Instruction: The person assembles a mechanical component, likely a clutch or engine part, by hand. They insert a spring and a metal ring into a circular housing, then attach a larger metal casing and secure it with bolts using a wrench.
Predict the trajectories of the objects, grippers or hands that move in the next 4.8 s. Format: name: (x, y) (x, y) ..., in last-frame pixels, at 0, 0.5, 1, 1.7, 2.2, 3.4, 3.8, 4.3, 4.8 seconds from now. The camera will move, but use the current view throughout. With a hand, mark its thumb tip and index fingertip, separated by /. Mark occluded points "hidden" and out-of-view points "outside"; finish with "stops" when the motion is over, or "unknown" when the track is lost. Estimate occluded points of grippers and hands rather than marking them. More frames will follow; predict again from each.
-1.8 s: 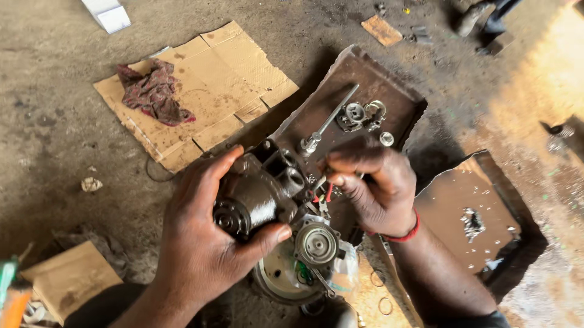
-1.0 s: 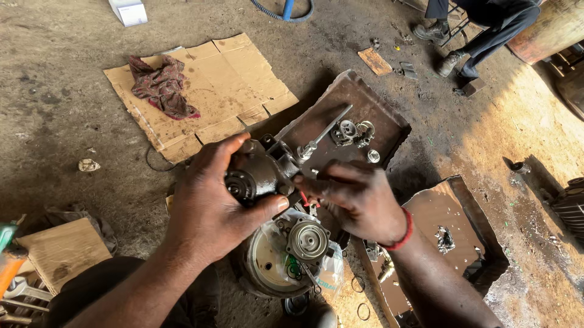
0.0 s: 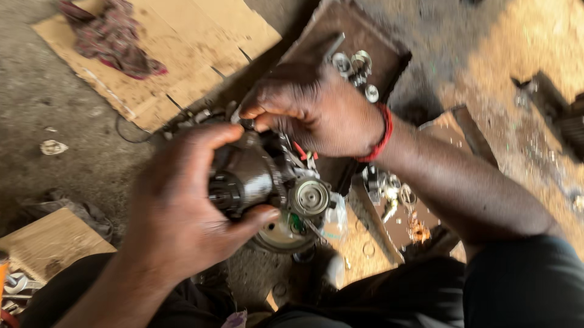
dark metal casing: (248, 178) (204, 125) (208, 118) (212, 120) (213, 116) (204, 109) (235, 127) (308, 188) (294, 204)
red-handled pliers: (306, 155) (306, 155) (306, 155) (300, 155) (307, 146) hidden (300, 141) stops
steel bolt: (279, 124) (278, 110) (279, 96) (282, 100) (280, 97) (262, 86) hidden hidden hidden
left hand: (275, 208)/(234, 133) (223, 148)/(175, 84) (221, 132)/(169, 76) (229, 136)/(177, 82) (226, 134)/(180, 81) (214, 121)/(167, 79) (270, 154)/(189, 108) (289, 267)/(292, 168) (314, 251)/(292, 154)
right hand: (254, 128)/(242, 114) (298, 116)/(293, 120) (284, 133)/(288, 128) (295, 143)/(303, 143) (304, 134)/(304, 133) (277, 121)/(278, 122) (265, 159)/(270, 153) (317, 194)/(316, 166) (339, 183)/(326, 166)

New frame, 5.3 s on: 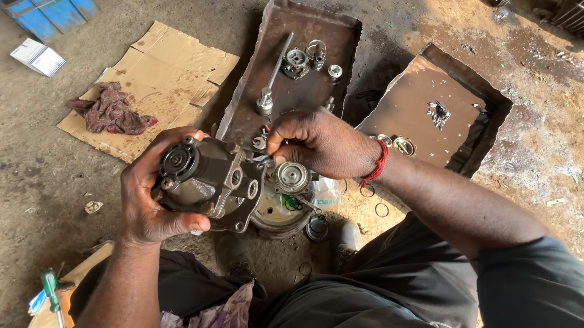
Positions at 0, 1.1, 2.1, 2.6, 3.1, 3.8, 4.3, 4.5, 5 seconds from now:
dark metal casing: (208, 180) (202, 173) (196, 154) (204, 151) (230, 162) (307, 139) (297, 136) (296, 139) (290, 141)
steel bolt: (261, 159) hidden (237, 177) hidden hidden hidden hidden hidden hidden
left hand: (205, 222)/(195, 140) (207, 197)/(189, 138) (217, 165)/(181, 125) (225, 170)/(184, 125) (234, 188)/(213, 130) (316, 157)/(300, 118) (305, 147)/(295, 115) (303, 150)/(293, 118) (298, 151)/(287, 123)
right hand: (275, 163)/(271, 153) (275, 146)/(255, 121) (236, 171)/(239, 157) (241, 187)/(251, 168) (303, 123)/(303, 123) (321, 156)/(312, 120) (307, 143)/(303, 115) (305, 146)/(302, 118) (302, 145)/(296, 122)

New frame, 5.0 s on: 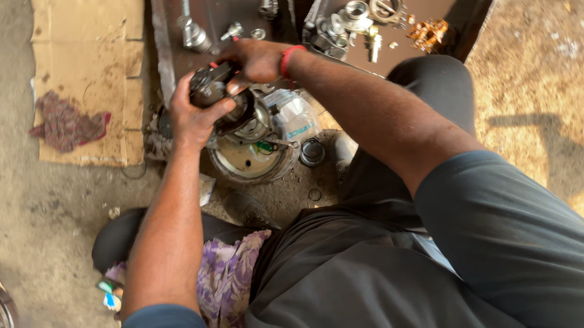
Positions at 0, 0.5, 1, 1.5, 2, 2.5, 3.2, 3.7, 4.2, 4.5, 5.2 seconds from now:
dark metal casing: (219, 93) (205, 75) (216, 97) (222, 101) (223, 101) (220, 107) (218, 103) (219, 114) (221, 114) stops
left hand: (231, 102)/(206, 72) (213, 81)/(194, 57) (219, 81)/(215, 72) (227, 91)/(217, 78) (228, 90)/(222, 78) (227, 95)/(223, 81) (238, 118)/(201, 87) (243, 128)/(199, 98) (244, 131)/(203, 99) stops
right hand: (233, 93)/(217, 63) (214, 66)/(209, 49) (217, 67)/(218, 67) (223, 80)/(222, 68) (226, 78)/(229, 75) (224, 84)/(224, 78) (237, 108)/(219, 80) (240, 123)/(214, 81) (241, 125)/(217, 82) (241, 126)/(218, 83) (238, 121)/(217, 83)

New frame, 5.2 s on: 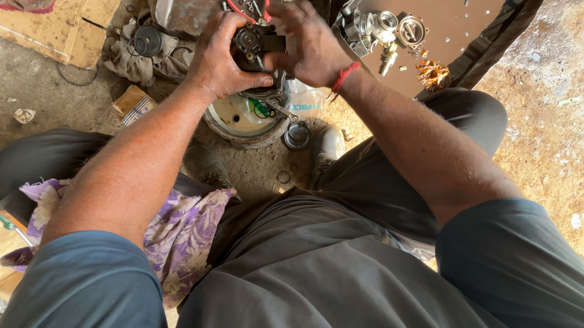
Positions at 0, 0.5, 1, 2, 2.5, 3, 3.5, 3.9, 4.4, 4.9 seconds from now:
dark metal casing: (255, 50) (260, 50) (259, 50) (258, 53) (255, 60) (246, 56) (245, 53) (246, 55) (242, 53) (237, 40)
circular metal housing with spring: (266, 92) (266, 92) (266, 92) hidden hidden hidden (279, 52) (281, 25) (268, 1) outside
left hand: (270, 79)/(249, 22) (270, 79)/(251, 23) (269, 80)/(248, 24) (268, 78)/(245, 25) (246, 44)/(235, 27) (226, 7)/(243, 33) (240, 4)/(253, 33) (237, 4)/(254, 27) outside/(239, 5) outside
right hand: (271, 63)/(273, 9) (258, 139)/(239, 99) (270, 148)/(265, 125) (281, 140)/(278, 91) (305, 78)/(312, 78) (278, 32)/(281, 38) (277, 51)/(272, 53) (278, 56)/(273, 47) (276, 56)/(276, 21) (273, 60)/outside

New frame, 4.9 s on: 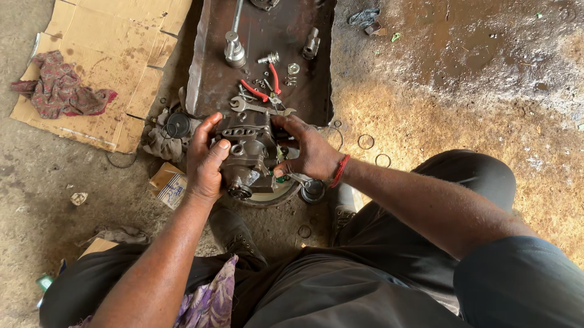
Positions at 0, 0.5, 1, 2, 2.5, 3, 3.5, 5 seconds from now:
dark metal casing: (245, 164) (244, 165) (244, 164) (249, 158) (248, 149) (253, 142) (254, 139) (255, 128)
circular metal housing with spring: (246, 128) (243, 131) (238, 129) (226, 111) (223, 102) (233, 97) (235, 92) (243, 82)
left hand: (225, 143)/(220, 115) (225, 150)/(219, 121) (218, 149)/(211, 119) (221, 146)/(195, 105) (221, 136)/(192, 87) (211, 121)/(199, 82) (204, 114)/(203, 80) (215, 105)/(214, 77)
right hand: (275, 175)/(272, 117) (275, 175)/(268, 117) (275, 164)/(264, 116) (268, 111)/(261, 94) (258, 95)/(259, 83) (275, 83)/(268, 78) (275, 101)/(267, 76) (274, 90)/(269, 63)

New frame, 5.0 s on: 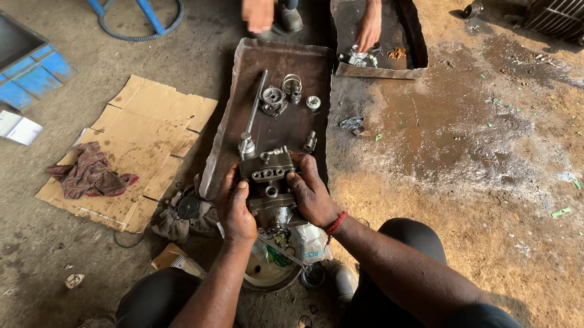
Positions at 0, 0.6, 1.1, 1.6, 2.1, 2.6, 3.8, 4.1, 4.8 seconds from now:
dark metal casing: (272, 205) (276, 205) (278, 203) (278, 202) (280, 200) (280, 200) (290, 198) stops
left hand: (241, 184)/(243, 163) (244, 184)/(244, 162) (246, 178)/(243, 160) (246, 179)/(239, 168) (245, 176)/(235, 178) (247, 175)/(236, 180) (256, 174)/(245, 178) (257, 173)/(246, 178) (259, 172)/(247, 165)
right hand: (291, 175)/(288, 155) (291, 175)/(286, 159) (290, 173)/(289, 157) (290, 172)/(291, 159) (292, 170)/(292, 156) (292, 169)/(292, 158) (300, 168)/(297, 153) stops

